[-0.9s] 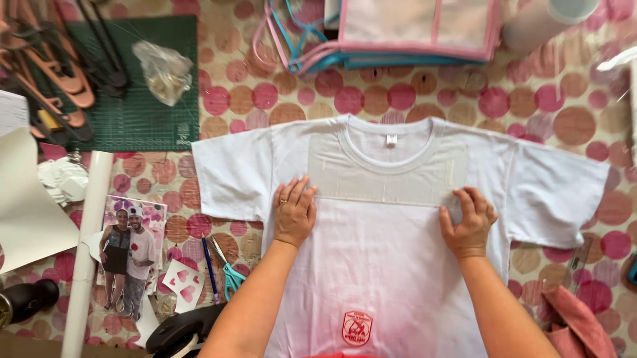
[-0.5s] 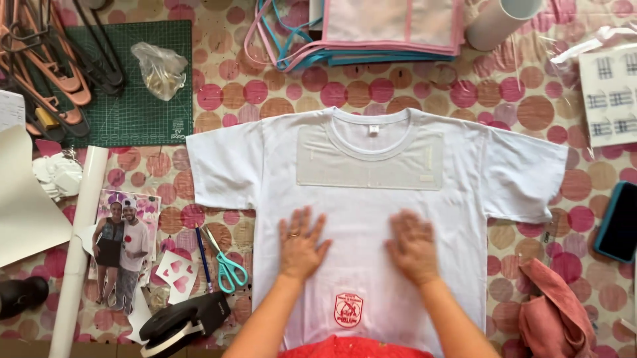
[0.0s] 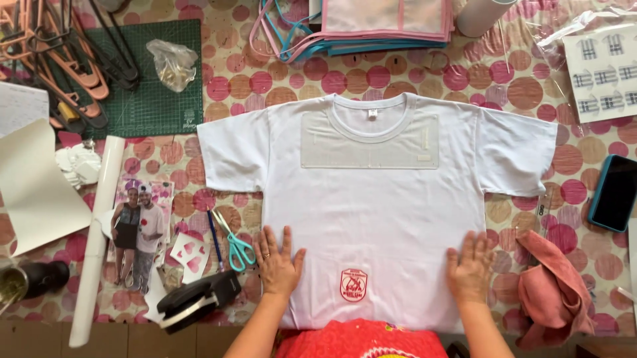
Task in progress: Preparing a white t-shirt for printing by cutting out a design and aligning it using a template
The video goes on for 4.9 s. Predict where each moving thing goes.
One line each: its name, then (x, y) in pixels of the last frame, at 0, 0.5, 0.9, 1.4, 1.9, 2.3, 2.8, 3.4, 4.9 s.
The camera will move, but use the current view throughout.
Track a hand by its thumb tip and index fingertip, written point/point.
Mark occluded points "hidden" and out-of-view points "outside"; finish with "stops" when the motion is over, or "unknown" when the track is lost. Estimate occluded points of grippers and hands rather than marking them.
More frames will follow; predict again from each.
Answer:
red shield logo cutout: (353, 285) (353, 285) (353, 285) (353, 285) (363, 281) (420, 229) (411, 186) stops
left hand: (306, 250)/(290, 225) (311, 315)/(314, 286) (277, 327)/(290, 315) (276, 318)/(269, 317) (281, 313)/(277, 301) (344, 261)/(346, 248) (394, 215)/(401, 198) stops
right hand: (444, 250)/(463, 230) (420, 276)/(431, 257) (413, 268)/(415, 267) (367, 296)/(386, 280) (377, 279)/(377, 271) (433, 230)/(433, 225) (420, 193)/(422, 189) (425, 190)/(430, 188) (413, 206)/(420, 187)

